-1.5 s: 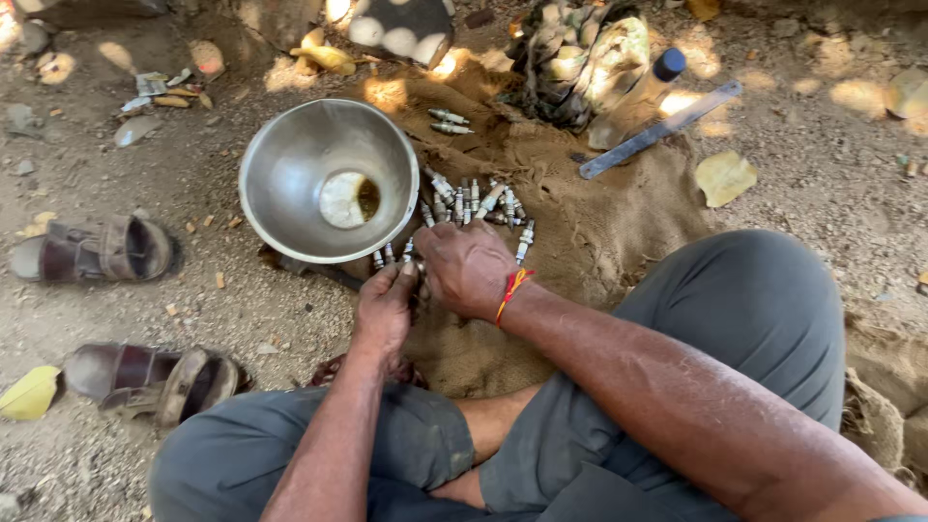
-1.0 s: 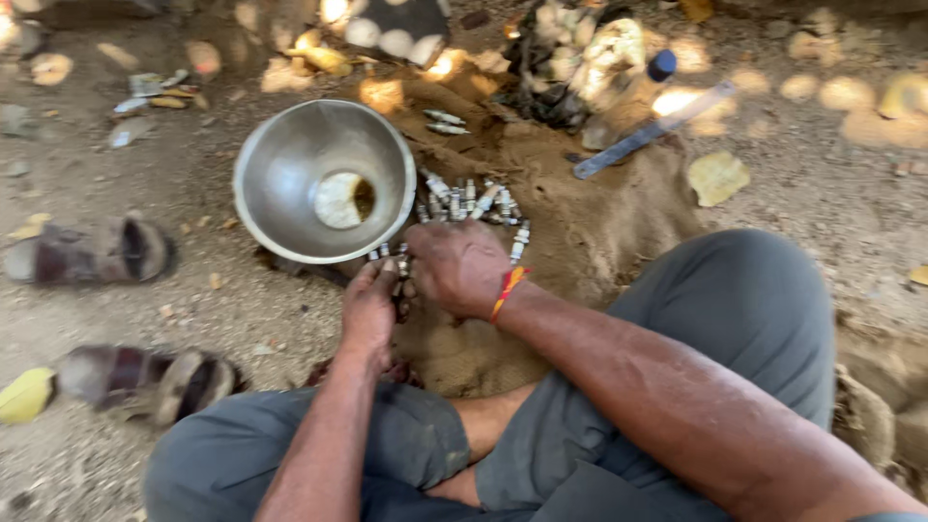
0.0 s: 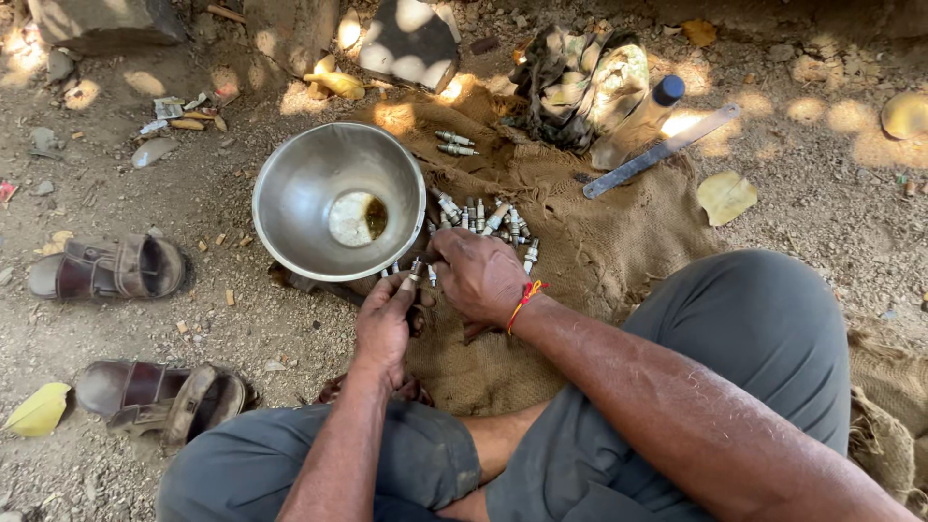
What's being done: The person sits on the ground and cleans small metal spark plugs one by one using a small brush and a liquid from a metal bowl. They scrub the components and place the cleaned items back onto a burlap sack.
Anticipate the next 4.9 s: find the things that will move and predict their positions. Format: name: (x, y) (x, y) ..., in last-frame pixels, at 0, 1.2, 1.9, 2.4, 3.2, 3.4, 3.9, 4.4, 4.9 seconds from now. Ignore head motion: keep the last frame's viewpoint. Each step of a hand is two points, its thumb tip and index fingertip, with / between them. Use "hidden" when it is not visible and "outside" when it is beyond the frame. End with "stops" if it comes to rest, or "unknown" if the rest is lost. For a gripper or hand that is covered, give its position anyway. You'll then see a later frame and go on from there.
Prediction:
spark plug with white ceramic: (412, 276) (394, 287) (402, 290) (410, 290) (408, 280) (410, 282) stops
short flat metal blade: hidden hidden (414, 273) (421, 274) (429, 270) (431, 272) (440, 260) (425, 276) (426, 271)
left hand: (411, 284)/(420, 276) (383, 282)/(399, 268) (406, 282)/(410, 276) (411, 286)/(414, 277) (404, 280)/(420, 295) (399, 279)/(415, 287) (417, 288)/(422, 281) (417, 285)/(424, 283) (407, 279)/(424, 302)
right hand: (441, 266)/(440, 253) (449, 282)/(447, 274) (435, 283)/(439, 272) (436, 276)/(442, 266) (440, 297)/(447, 281) (443, 292)/(451, 269) (450, 266)/(456, 252) (442, 281)/(435, 268) (447, 284)/(441, 273)

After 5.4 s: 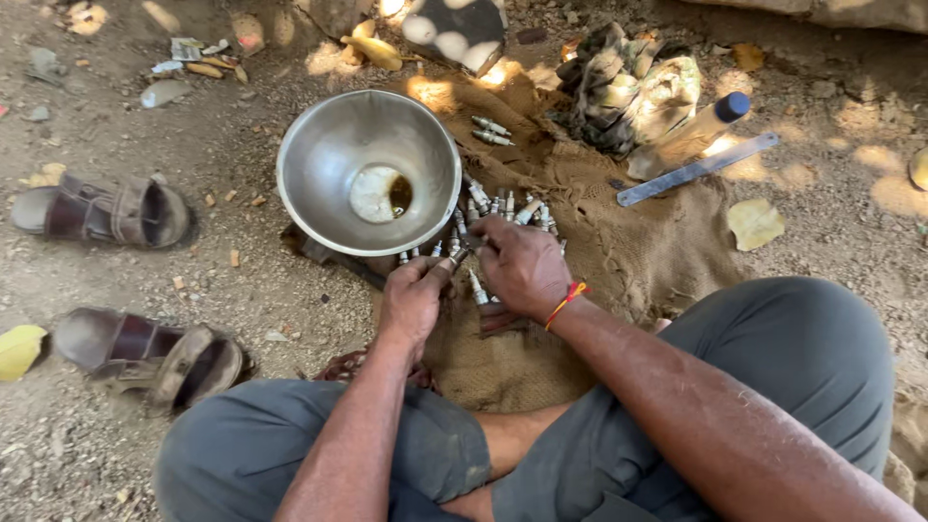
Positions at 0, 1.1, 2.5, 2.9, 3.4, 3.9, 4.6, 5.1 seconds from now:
left hand: (450, 262)/(457, 268) (420, 243)/(446, 276) (455, 265)/(447, 254) (448, 260)/(442, 254) (435, 252)/(438, 263) (444, 252)/(442, 255) (436, 251)/(446, 282) (427, 248)/(445, 275)
right hand: (485, 249)/(480, 231) (480, 279)/(477, 260) (480, 253)/(483, 229) (480, 260)/(480, 242) (479, 262)/(478, 243) (477, 243)/(478, 230) (481, 259)/(478, 245) (492, 271)/(482, 262)

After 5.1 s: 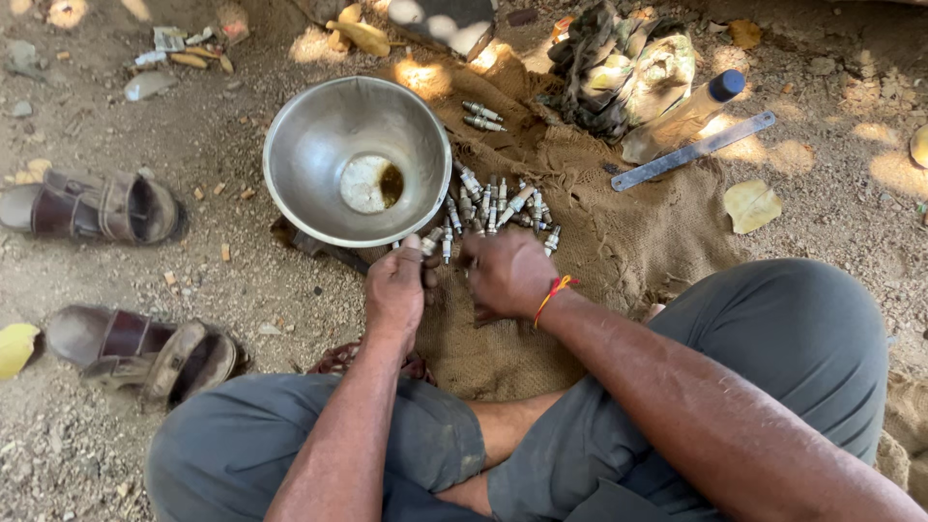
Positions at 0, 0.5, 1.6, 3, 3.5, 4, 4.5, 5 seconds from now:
spark plug with white ceramic: (428, 244) (436, 253) (450, 254) (433, 260) (420, 244) stops
short flat metal blade: (450, 242) (451, 241) hidden (449, 239) (443, 251) (457, 223) (447, 240) (447, 242)
left hand: (411, 242)/(431, 268) (431, 247)/(438, 275) (449, 256)/(447, 252) (444, 257)/(437, 254) (411, 238)/(423, 250) (421, 244)/(426, 249) stops
right hand: (478, 263)/(468, 254) (466, 248)/(461, 235) (461, 250)/(465, 249) (468, 251)/(462, 235) (465, 268)/(461, 245) (480, 232)/(467, 211) (469, 249)/(455, 233) (468, 254)/(456, 237)

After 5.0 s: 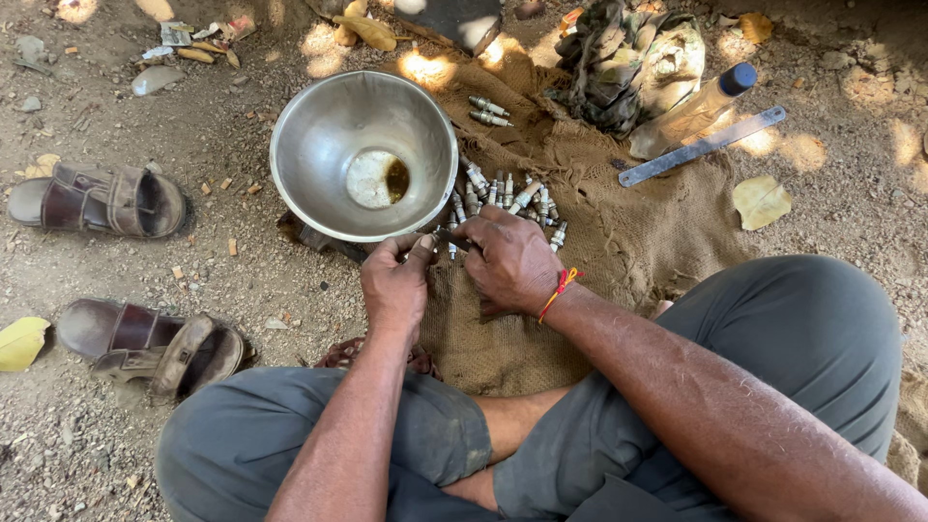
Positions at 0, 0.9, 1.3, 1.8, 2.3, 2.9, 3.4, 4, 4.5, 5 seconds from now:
short flat metal blade: (452, 238) (454, 239) (454, 239) (458, 245) (452, 239) (453, 240) (466, 226) (454, 233) (449, 232) (471, 261)
left hand: (429, 243)/(427, 244) (433, 243)/(438, 245) (438, 249)/(440, 247) (445, 247)/(444, 246) (422, 240)/(430, 248) (416, 235)/(433, 259) (422, 235)/(437, 253) (443, 246)/(451, 261) (425, 236)/(447, 267) (404, 227)/(432, 257)
right hand: (474, 250)/(461, 233) (475, 248)/(466, 229) (474, 253)/(466, 232) (473, 253)/(465, 235) (473, 257)/(463, 233) (473, 263)/(464, 234) (486, 234)/(480, 219) (477, 245)/(469, 229) (472, 247)/(461, 227) (477, 274)/(477, 256)

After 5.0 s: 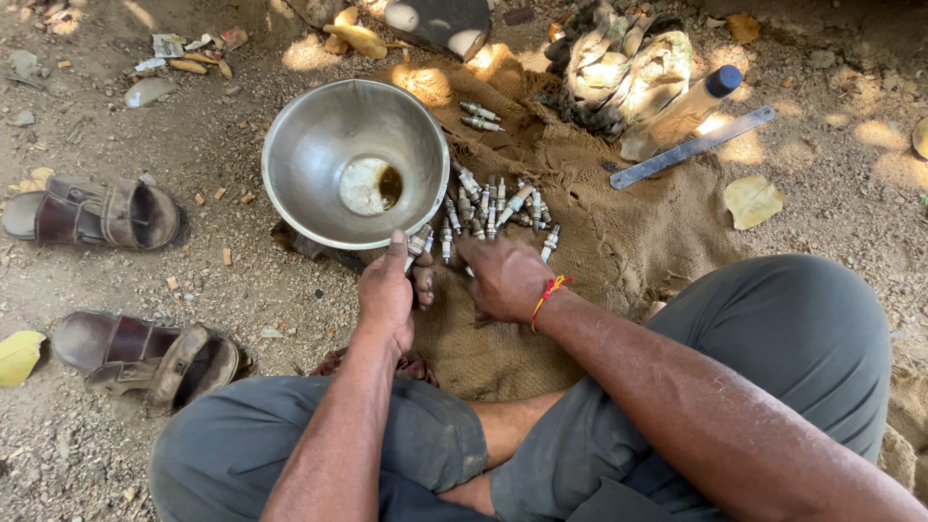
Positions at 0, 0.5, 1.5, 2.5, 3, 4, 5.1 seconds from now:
spark plug with white ceramic: (416, 246) (447, 249) (392, 225) (426, 249) (416, 249) (423, 254) (418, 257)
short flat metal blade: (463, 266) (482, 289) (482, 289) hidden hidden hidden hidden
maroon patterned rag: (348, 365) (348, 365) (348, 365) (456, 279) (442, 295) (442, 312) (439, 301)
left hand: (397, 234)/(426, 263) (440, 248)/(440, 249) (391, 226)/(389, 232) (428, 249)/(425, 254) (414, 237)/(414, 250) stops
right hand: (470, 279)/(471, 261) (467, 254)/(457, 236) (465, 251)/(466, 245) (450, 231)/(445, 220) (439, 259)/(444, 247) (435, 259)/(440, 244) (438, 259)/(439, 241)

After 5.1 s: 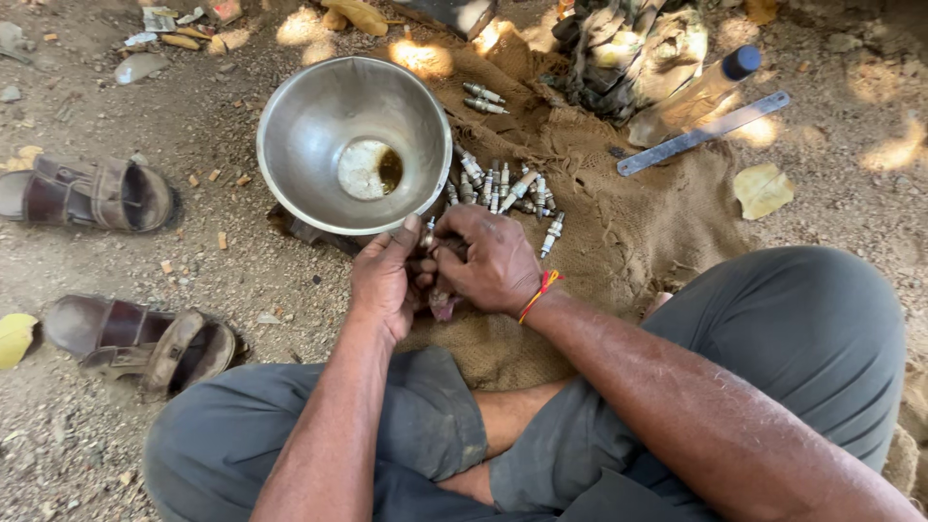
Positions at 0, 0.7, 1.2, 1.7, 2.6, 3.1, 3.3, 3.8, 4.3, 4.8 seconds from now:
spark plug with white ceramic: (420, 246) (425, 249) (424, 232) (430, 238) (429, 239) (426, 235) (414, 230) (425, 236) (445, 252) (403, 225)
maroon patterned rag: (442, 293) (444, 304) (437, 281) (447, 285) (436, 279) (436, 276) (425, 259) (434, 269) (460, 311) (423, 351)
left hand: (414, 222)/(418, 236) (421, 231)/(423, 241) (421, 219)/(424, 255) (424, 222)/(431, 245) (426, 222)/(432, 247) (416, 213)/(430, 245) (406, 208)/(422, 246) (413, 213)/(429, 242) (446, 241)/(449, 245) (396, 228)/(385, 219)
right hand: (442, 249)/(442, 231) (436, 246)/(441, 249) (438, 253)/(434, 234) (440, 239)/(445, 241) (439, 236)/(445, 236) (439, 241)/(447, 241) (437, 241)/(435, 229) (438, 235)/(445, 233) (451, 238)/(452, 243) (416, 320)/(411, 305)

